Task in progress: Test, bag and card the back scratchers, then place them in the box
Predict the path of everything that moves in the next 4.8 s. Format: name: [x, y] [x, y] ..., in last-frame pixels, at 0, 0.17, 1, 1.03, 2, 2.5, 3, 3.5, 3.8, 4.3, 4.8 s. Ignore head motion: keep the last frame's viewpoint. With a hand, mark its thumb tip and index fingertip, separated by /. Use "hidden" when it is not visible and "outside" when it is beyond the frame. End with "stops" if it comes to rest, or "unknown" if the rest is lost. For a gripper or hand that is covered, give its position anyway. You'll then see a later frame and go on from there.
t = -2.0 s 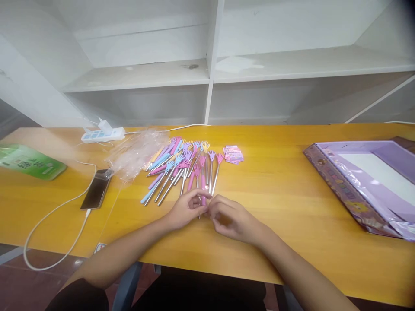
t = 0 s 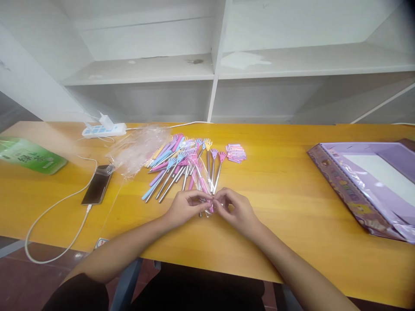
pink back scratcher in a clear bag: [202, 181] [202, 180] [199, 180] [199, 180] [215, 207] [224, 216] [218, 230] [218, 230] [217, 230] [219, 228] [219, 226]
left hand: [212, 206]/[212, 200] [211, 205]/[211, 200] [213, 209]/[215, 192] [213, 209]/[216, 192] [217, 232]/[230, 221] [215, 230]/[226, 218] [198, 188]/[201, 178] stops
right hand: [214, 202]/[215, 203] [214, 201]/[214, 199] [209, 202]/[218, 207] [209, 201]/[218, 208] [221, 188]/[220, 189] [222, 187]/[224, 177] [209, 206]/[213, 205] [208, 206]/[212, 204] [208, 206]/[213, 204] [210, 204]/[214, 202] [211, 202]/[215, 201]

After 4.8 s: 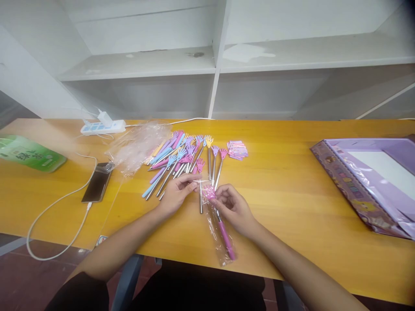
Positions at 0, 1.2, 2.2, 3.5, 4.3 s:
pink back scratcher in a clear bag: [220, 224] [218, 256] [210, 248] stops
small pink label card: hidden hidden [238, 152] [222, 172] [211, 184]
left hand: [198, 183]/[200, 177] [210, 205]/[216, 194] [206, 196]/[211, 181] [191, 181]/[208, 182] [187, 177]/[207, 181]
right hand: [212, 200]/[216, 199] [218, 191]/[218, 193] [239, 152]/[243, 149] [226, 173]/[229, 168] [218, 186]/[214, 182]

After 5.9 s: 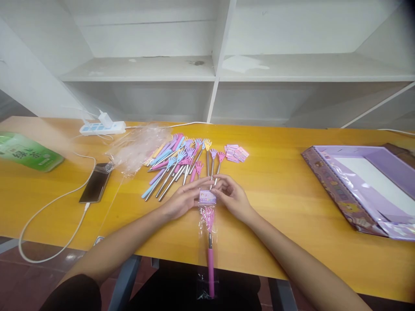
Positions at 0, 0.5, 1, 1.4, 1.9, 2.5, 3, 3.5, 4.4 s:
pink back scratcher in a clear bag: [210, 248] [202, 239] [201, 238] [199, 241] [201, 240] [210, 216] [221, 197] [362, 180] [344, 169]
small pink label card: [207, 198] [207, 192] [207, 192] [207, 193] [203, 191] [189, 177] [190, 162] [345, 137] hidden
left hand: [201, 190]/[210, 178] [205, 193]/[205, 182] [203, 191]/[203, 193] [206, 196]/[194, 198] [204, 192]/[198, 187] [190, 177]/[184, 178] [181, 171]/[182, 168] [197, 187]/[200, 181] [201, 200]/[206, 203]
right hand: [213, 189]/[213, 178] [215, 188]/[209, 188] [216, 195]/[209, 199] [209, 196]/[215, 189] [211, 192]/[208, 186] [205, 218]/[209, 219] [218, 206]/[223, 210] [354, 177]/[361, 189] [242, 169]/[244, 177]

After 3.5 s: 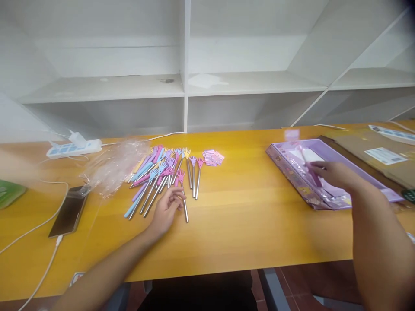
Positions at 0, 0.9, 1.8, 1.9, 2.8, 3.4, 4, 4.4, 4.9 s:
pink back scratcher in a clear bag: [309, 168] [291, 162] stops
telescopic back scratcher with pink claw: [198, 179] [198, 179] [197, 188] [197, 187] [218, 189] [214, 190] [210, 193] [204, 193] [201, 197]
pink handle grip: hidden [175, 187] [176, 190] [178, 190] [185, 196] [183, 197] [185, 199] [181, 193] [182, 199]
left hand: [180, 197]/[183, 191] [186, 209]/[191, 211] [177, 197]/[178, 187] [174, 199]/[178, 189] [182, 199]/[190, 194] [182, 201]/[190, 193] [184, 202]/[190, 195] [178, 195]/[184, 191] [183, 201]/[187, 197]
right hand: [305, 167]/[311, 176] [219, 173]/[223, 180] [202, 188]/[195, 189] [203, 187]/[195, 188] [214, 186]/[218, 191] [210, 192]/[211, 192] [203, 196]/[205, 195] [213, 195]/[215, 199] [212, 199]/[209, 200]

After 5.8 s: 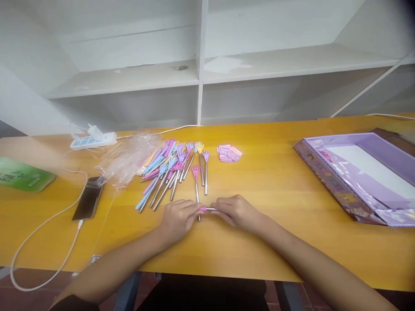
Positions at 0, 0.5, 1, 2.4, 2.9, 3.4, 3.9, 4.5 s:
telescopic back scratcher with pink claw: [211, 209] [209, 212] [206, 207] [240, 192] [206, 219] [205, 208] [222, 199] [227, 194]
pink handle grip: [200, 209] [201, 212] hidden hidden hidden [160, 199] [147, 198] [131, 196]
left hand: [201, 211]/[205, 208] [203, 213]/[201, 212] [201, 211]/[194, 212] [149, 194]/[158, 190] [202, 220]/[200, 217] [187, 203]/[187, 205] [130, 199]/[133, 198] [127, 194]/[132, 192]
right hand: [213, 212]/[211, 211] [210, 215]/[206, 213] [209, 206]/[216, 210] [309, 180]/[319, 195] [214, 213]/[215, 221] [225, 206]/[228, 214] [315, 195]/[328, 204] [325, 182]/[340, 194]

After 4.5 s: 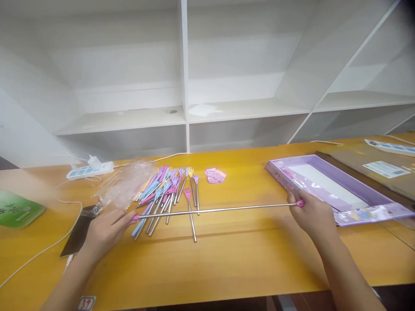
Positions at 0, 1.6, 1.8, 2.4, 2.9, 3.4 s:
telescopic back scratcher with pink claw: [217, 210] [216, 221] [214, 220] [200, 222] [197, 226] [203, 236]
pink handle grip: [133, 219] hidden hidden hidden [187, 246] [195, 257]
left hand: [129, 217]/[134, 214] [138, 227]/[139, 226] unknown
right hand: [291, 195]/[303, 204] [295, 213]/[298, 218] [295, 210]/[300, 215] [213, 212]/[215, 217] [215, 207]/[215, 212] [200, 225]/[202, 240]

